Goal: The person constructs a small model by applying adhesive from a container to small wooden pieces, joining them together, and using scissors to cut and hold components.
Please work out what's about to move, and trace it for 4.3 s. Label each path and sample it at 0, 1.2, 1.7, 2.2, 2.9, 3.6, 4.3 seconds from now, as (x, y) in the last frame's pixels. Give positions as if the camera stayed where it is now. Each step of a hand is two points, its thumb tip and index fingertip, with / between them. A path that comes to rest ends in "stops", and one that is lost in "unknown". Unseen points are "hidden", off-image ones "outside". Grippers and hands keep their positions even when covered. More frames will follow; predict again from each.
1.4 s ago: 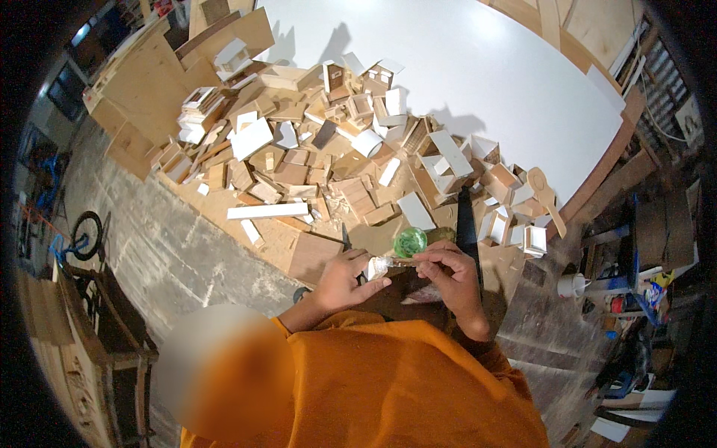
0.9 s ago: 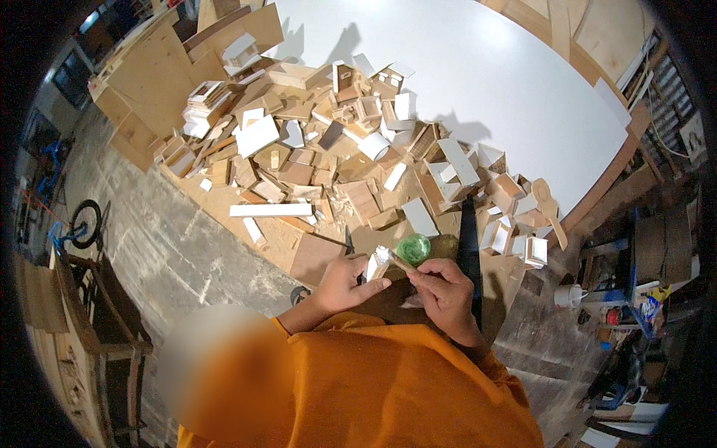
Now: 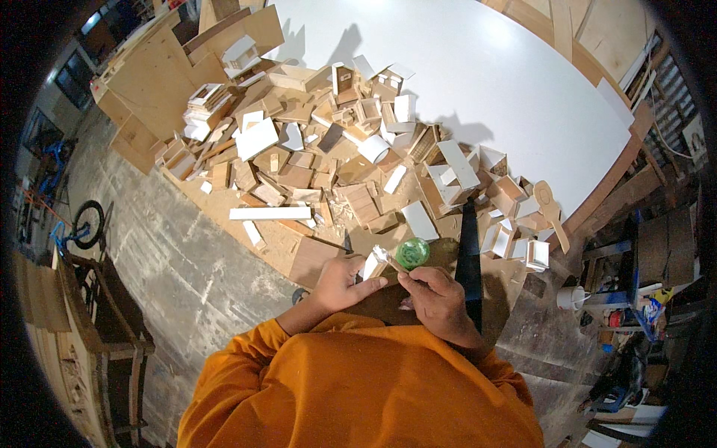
small wooden block: (374, 264) (372, 270) (375, 271) (335, 252) (341, 260) (380, 251) (387, 249)
thin glue applicator stick: (395, 264) (399, 269) (404, 265) (418, 249) hidden hidden hidden
left hand: (380, 282)/(371, 273) (380, 285)/(374, 261) (383, 288)/(377, 266) (335, 254)/(356, 244) (338, 265)/(354, 235) (337, 283)/(310, 237) (276, 266)/(320, 239)
right hand: (412, 285)/(403, 276) (416, 265)/(411, 263) (421, 262)/(418, 260) (434, 255)/(438, 250) (354, 282)/(358, 252) (384, 267)/(389, 245) (393, 262)/(396, 242)

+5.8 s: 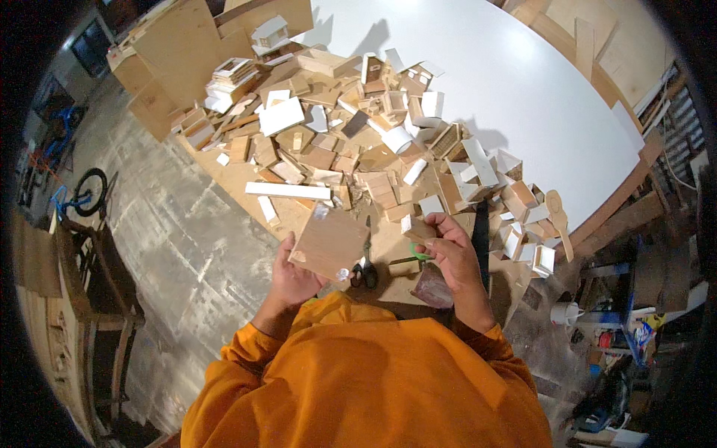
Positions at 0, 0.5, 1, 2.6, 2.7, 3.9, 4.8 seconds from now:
small wooden block: (419, 230) (358, 238) hidden hidden hidden hidden (327, 237)
square plywood panel: (329, 244) (282, 237) (295, 255) (312, 286) (314, 286) (336, 268) (338, 271)
left hand: (290, 233)/(330, 224) (246, 243)/(282, 217) (262, 260)/(304, 234) (285, 273)/(322, 265) (285, 272)/(324, 264) (305, 258)/(346, 250) (333, 295)/(329, 277)
right hand: (427, 240)/(425, 218) (369, 246)/(362, 227) (335, 230)/(331, 202) (322, 258)/(313, 240) (322, 258)/(315, 240) (343, 229)/(346, 232) (358, 243)/(346, 233)

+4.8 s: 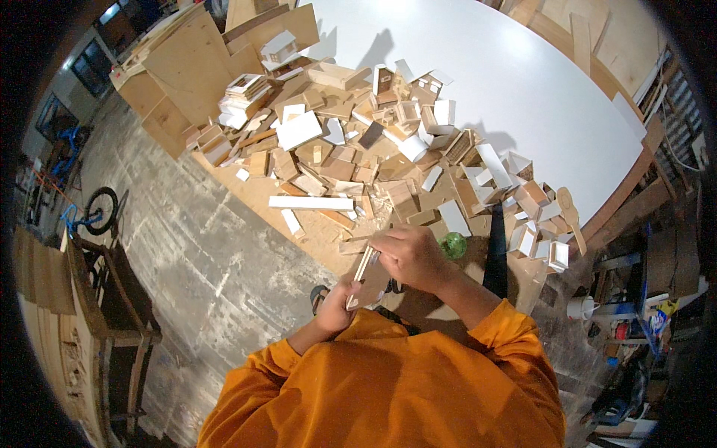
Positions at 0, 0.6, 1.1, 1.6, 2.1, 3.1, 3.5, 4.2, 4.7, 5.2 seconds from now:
square plywood panel: (367, 278) (368, 276) (372, 277) (367, 273) (367, 277) (331, 256) (289, 250) (224, 244) (195, 254) (204, 252)
black-handled scissors: (386, 279) (386, 279) (386, 279) (386, 279) (386, 279) (386, 279) (391, 263) (398, 267) (369, 286) (279, 304)
left hand: (359, 303)/(355, 285) (366, 305)/(358, 281) (362, 297)/(358, 279) (364, 295)/(362, 274) (337, 274)/(359, 263) (329, 302)/(326, 245) (272, 255)/(299, 216) (191, 232)/(245, 211) (168, 251)/(213, 215) (193, 278)/(223, 210)
right hand: (386, 249)/(374, 241) (384, 255)/(375, 238) (382, 251)/(375, 235) (379, 245)/(375, 237) (369, 251)/(369, 239) (368, 253)/(365, 230) (386, 281)/(406, 273) (398, 280)/(411, 264) (364, 302)/(372, 273) (295, 336)/(297, 306)

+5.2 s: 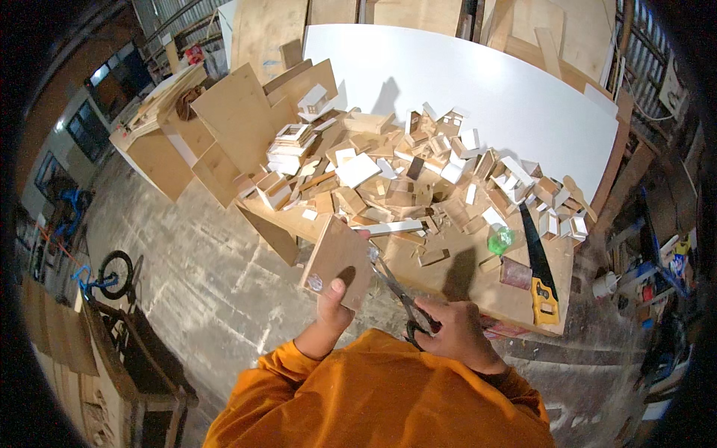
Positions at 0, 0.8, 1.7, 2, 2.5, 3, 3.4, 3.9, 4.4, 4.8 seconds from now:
small wooden block: (432, 256) (432, 256) (432, 256) (432, 256) (432, 256) (432, 256) (432, 256) (432, 256) (423, 246) (420, 268)
square plywood panel: (337, 263) (366, 257) (375, 251) (364, 237) (360, 245) (360, 250) (367, 254) (360, 267) (368, 280) (363, 271)
black-handled scissors: (406, 301) (409, 293) (420, 297) (437, 271) (426, 275) (424, 285) (454, 269) (457, 272) hidden hidden
left hand: (342, 282)/(341, 227) (383, 288)/(356, 216) (399, 275)/(368, 211) (353, 241)/(362, 204) (335, 240)/(359, 208) (337, 248)/(359, 214) (339, 246)/(368, 220) (326, 254)/(367, 240) (323, 265)/(375, 252) (321, 272)/(367, 242)
right hand: (418, 330)/(417, 301) (415, 319)/(424, 311) (408, 290)/(408, 288) (430, 282)/(433, 261) (436, 303)/(440, 269) (436, 312)/(438, 280) (455, 287)/(467, 260) (467, 283)/(467, 280) (428, 259)/(424, 242) (424, 279)/(420, 255)

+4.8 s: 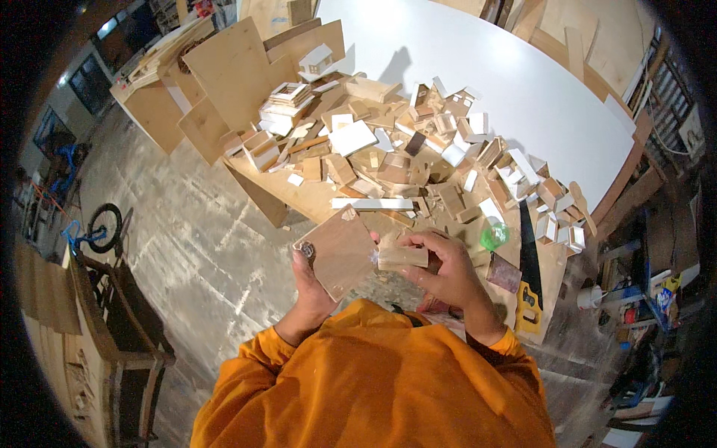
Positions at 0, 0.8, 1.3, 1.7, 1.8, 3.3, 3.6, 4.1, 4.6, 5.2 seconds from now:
small wooden block: (402, 258) (393, 246) (394, 249) (398, 240) (400, 242) (433, 279) (393, 269) (398, 276) (424, 274) (428, 270)
square plywood panel: (338, 252) (343, 252) (348, 245) (366, 240) (366, 241) (386, 248) (366, 259) (374, 266) (398, 264) (407, 252)
small wooden block: (470, 214) (470, 214) (470, 214) (470, 214) (470, 214) (470, 214) (470, 214) (470, 214) (469, 203) (519, 238)
left hand: (290, 250)/(348, 220) (327, 284)/(361, 220) (322, 247)/(363, 221) (328, 207)/(376, 212) (331, 208)/(379, 214) (321, 213)/(398, 215) (324, 235)/(383, 239) (341, 241)/(388, 248) (379, 240)/(395, 245) (407, 245)/(389, 226)
right hand: (405, 270)/(404, 242) (398, 260)/(398, 235) (392, 261)/(395, 237) (401, 244)/(399, 213) (401, 253)/(397, 220) (423, 294)/(424, 248) (449, 273)/(456, 240) (469, 232)/(465, 218) (471, 207)/(470, 195) (527, 244)/(522, 229)

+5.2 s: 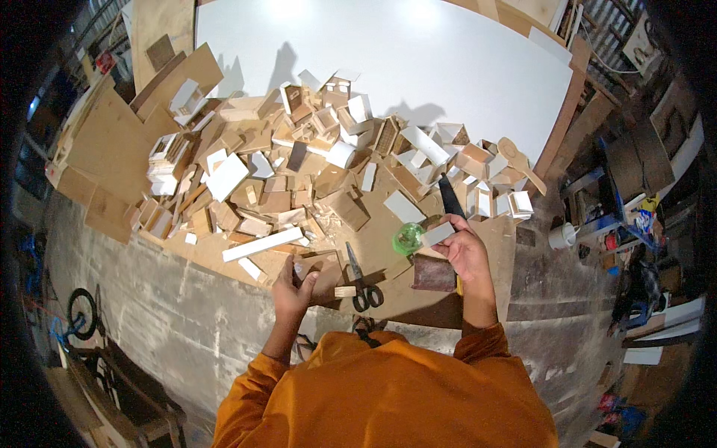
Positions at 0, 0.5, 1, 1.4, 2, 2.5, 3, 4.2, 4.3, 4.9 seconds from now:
thin glue applicator stick: hidden hidden (412, 239) (403, 230) (422, 230) (411, 243) (390, 329) (230, 402) (231, 398) (247, 406)
small wooden block: (438, 234) (368, 293) (370, 352) (358, 363) (353, 381) (378, 314) (321, 339) (192, 397) (190, 396) (211, 384)
green plastic glue cup: (408, 239) (408, 239) (408, 239) (408, 239) (408, 239) (404, 253) (377, 348) (225, 395) (224, 393) (249, 383)
left hand: (315, 272)/(293, 256) (372, 310)/(354, 260) (376, 363)/(375, 353) (367, 370)/(363, 363) (369, 382)/(367, 378) (390, 320)/(395, 307) (335, 342)/(339, 300) (207, 397)/(199, 360) (206, 396)/(200, 360) (221, 384)/(223, 350)
right hand: (451, 237)/(442, 219) (383, 302)/(378, 274) (412, 242)/(411, 231) (402, 234)/(403, 224) (414, 235)/(419, 225) (412, 249)/(413, 238) (399, 333)/(398, 318) (247, 402)/(234, 401) (248, 399)/(235, 398) (274, 405)/(261, 410)

